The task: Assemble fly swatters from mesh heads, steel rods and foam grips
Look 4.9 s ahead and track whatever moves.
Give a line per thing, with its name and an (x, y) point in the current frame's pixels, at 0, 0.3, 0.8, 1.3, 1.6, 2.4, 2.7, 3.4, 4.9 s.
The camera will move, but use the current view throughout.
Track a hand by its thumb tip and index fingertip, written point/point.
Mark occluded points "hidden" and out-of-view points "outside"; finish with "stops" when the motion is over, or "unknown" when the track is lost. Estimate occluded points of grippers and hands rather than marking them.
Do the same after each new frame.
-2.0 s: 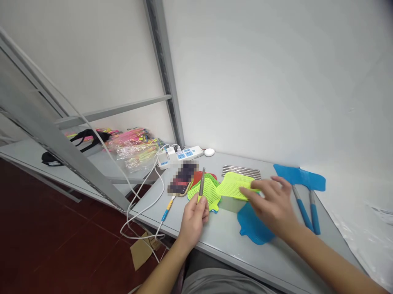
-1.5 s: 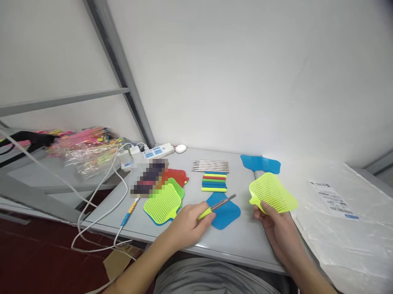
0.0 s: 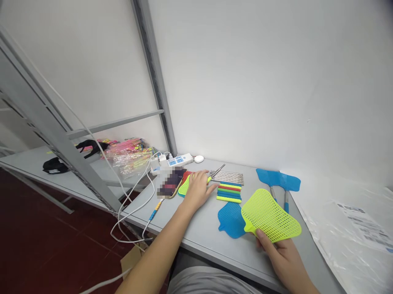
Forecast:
neon yellow mesh swatter head: (270, 216) (287, 215) (312, 212) (303, 209) (305, 211) (302, 213) (305, 215) (314, 227) (341, 228)
telescopic steel rod with yellow grip: (212, 176) (244, 154) (245, 204) (244, 202) (244, 203) (244, 206) (247, 206) (256, 215) (251, 218)
neon yellow mesh swatter head: (186, 186) (195, 183) stops
left hand: (216, 185)/(212, 182) (244, 159)/(240, 166) (243, 207)/(237, 207) (244, 206)/(235, 208) (244, 207)/(234, 208) (246, 209)/(240, 208) (247, 209)/(242, 206) (247, 215)/(252, 212) (252, 216)/(247, 229)
right hand: (256, 233)/(259, 248) (269, 225)/(270, 245) (287, 213)/(284, 219) (284, 212)/(281, 220) (284, 214)/(281, 225) (281, 215)/(282, 234) (281, 217)/(283, 238) (271, 216)/(270, 227) (293, 220)/(296, 232)

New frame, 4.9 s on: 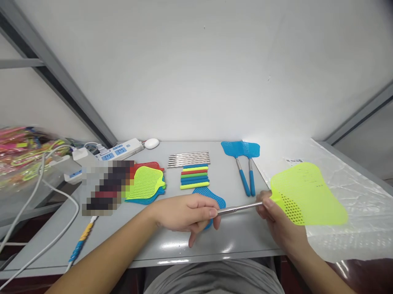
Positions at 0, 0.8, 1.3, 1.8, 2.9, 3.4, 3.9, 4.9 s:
neon yellow mesh swatter head: (307, 194) (301, 197) outside (362, 171) outside hidden hidden hidden
telescopic steel rod with yellow grip: (221, 212) (219, 216) (234, 204) (242, 186) (259, 184) (240, 176) (251, 178) (256, 196)
left hand: (222, 213)/(218, 231) (219, 217)/(218, 231) (201, 211)/(190, 220) (200, 191)/(199, 197) (211, 185)/(207, 181) (171, 167)/(157, 168) (192, 173)/(187, 169) (201, 185)/(196, 180)
right hand: (263, 198)/(266, 208) (247, 200)/(250, 228) (316, 179)/(322, 204) (300, 173)/(300, 192) (315, 174)/(313, 199) unknown

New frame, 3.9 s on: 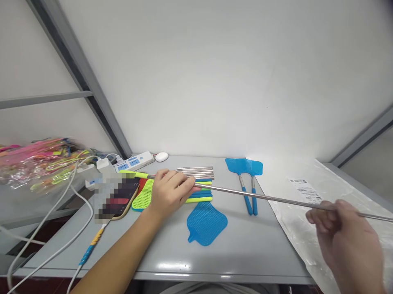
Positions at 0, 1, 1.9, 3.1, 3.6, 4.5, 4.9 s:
neon yellow mesh swatter head: hidden hidden hidden hidden hidden outside (326, 207)
telescopic steel rod with yellow grip: (252, 194) (256, 212) (259, 196) (278, 203) (261, 203) (242, 193) (226, 195)
left hand: (198, 186)/(194, 183) (206, 198)/(202, 193) (194, 188)/(187, 186) (208, 198)/(196, 197) (196, 191)/(186, 190) (161, 165)/(155, 180) (189, 179)/(182, 191)
right hand: (330, 202)/(341, 223) (303, 212)/(313, 246) (325, 188)/(336, 219) (260, 187)/(262, 212) (281, 192)/(275, 218) (365, 212)/(337, 206) (286, 193)/(263, 186)

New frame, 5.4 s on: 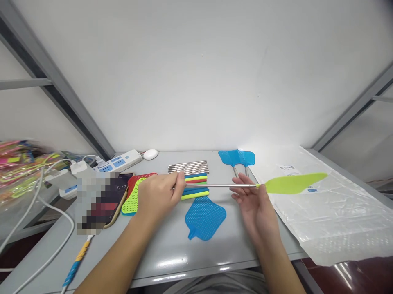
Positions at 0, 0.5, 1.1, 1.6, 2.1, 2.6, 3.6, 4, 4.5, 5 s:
neon yellow mesh swatter head: (294, 183) (289, 188) (284, 186) (288, 189) (288, 193) (272, 188) (230, 130) (243, 148) (237, 154) (239, 155)
telescopic steel rod with yellow grip: (206, 185) (207, 188) (206, 188) (206, 184) (204, 185) (214, 192) (228, 164) (246, 175) (245, 177) (247, 180)
left hand: (180, 176)/(172, 192) (185, 178)/(178, 192) (184, 178)/(178, 192) (167, 166)/(167, 181) (158, 161)/(164, 165) (197, 180)/(204, 181) (231, 159)/(231, 170) (247, 170)/(243, 176) (246, 171)/(242, 177) (250, 169)/(246, 175)
right hand: (261, 181)/(243, 174) (281, 187)/(284, 178) (276, 186)/(274, 180) (280, 187)/(278, 187) (276, 188)/(276, 193) (256, 187)/(254, 192) (247, 203)/(247, 188) (241, 205)/(244, 189) (245, 203)/(252, 188) (245, 204)/(250, 188)

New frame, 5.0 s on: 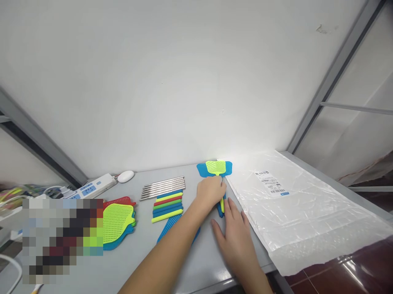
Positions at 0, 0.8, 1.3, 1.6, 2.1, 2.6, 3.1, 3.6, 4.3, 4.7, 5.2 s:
blue mesh swatter head: (174, 229) (173, 245) (186, 241) (187, 239) (190, 241) stops
blue foam grip: hidden (169, 215) (169, 215) (169, 215) (161, 215) (133, 221) (137, 227) (144, 215) (149, 222) (156, 229) (153, 233)
steel rod: hidden hidden hidden hidden hidden hidden (166, 185) (164, 187) (120, 203) (117, 219) (117, 224)
left hand: (222, 182)/(220, 189) (152, 218)/(152, 222) (151, 219)/(152, 225) (152, 221)/(153, 223) (142, 213)/(147, 212) (119, 205)/(123, 210) (133, 213)/(135, 216) (142, 215)/(141, 217) (148, 222)/(153, 226) (151, 232)/(157, 234) (155, 233)/(156, 233)
right hand: (217, 220)/(224, 201) (180, 263)/(178, 241) (188, 248)/(191, 234) (187, 247)/(192, 234) (182, 219)/(182, 213) (173, 212)/(177, 207) (157, 184)/(157, 178) (147, 187)/(148, 188) (128, 141)/(122, 161) (128, 166)/(121, 187) (129, 168)/(122, 184)

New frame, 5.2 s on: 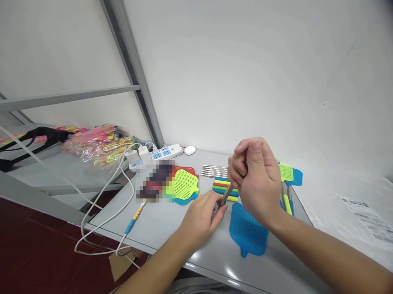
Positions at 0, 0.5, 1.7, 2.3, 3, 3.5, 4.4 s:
blue foam grip: (219, 205) (218, 203) (238, 216) (285, 263) (256, 193) (234, 185) (231, 193)
steel rod: (230, 189) (226, 189) (205, 181) (239, 225) (236, 214) (225, 214) (223, 218)
left hand: (223, 207)/(222, 206) (222, 206)/(221, 204) (223, 200)/(226, 197) (216, 202)/(222, 206) (231, 226)/(228, 227) (228, 225)/(228, 226) (225, 224)/(224, 230)
right hand: (255, 140)/(239, 154) (247, 139)/(234, 154) (234, 225)/(226, 198) (276, 266)/(263, 252) (256, 173)/(248, 193) (219, 175)/(230, 200) (215, 184)/(225, 206)

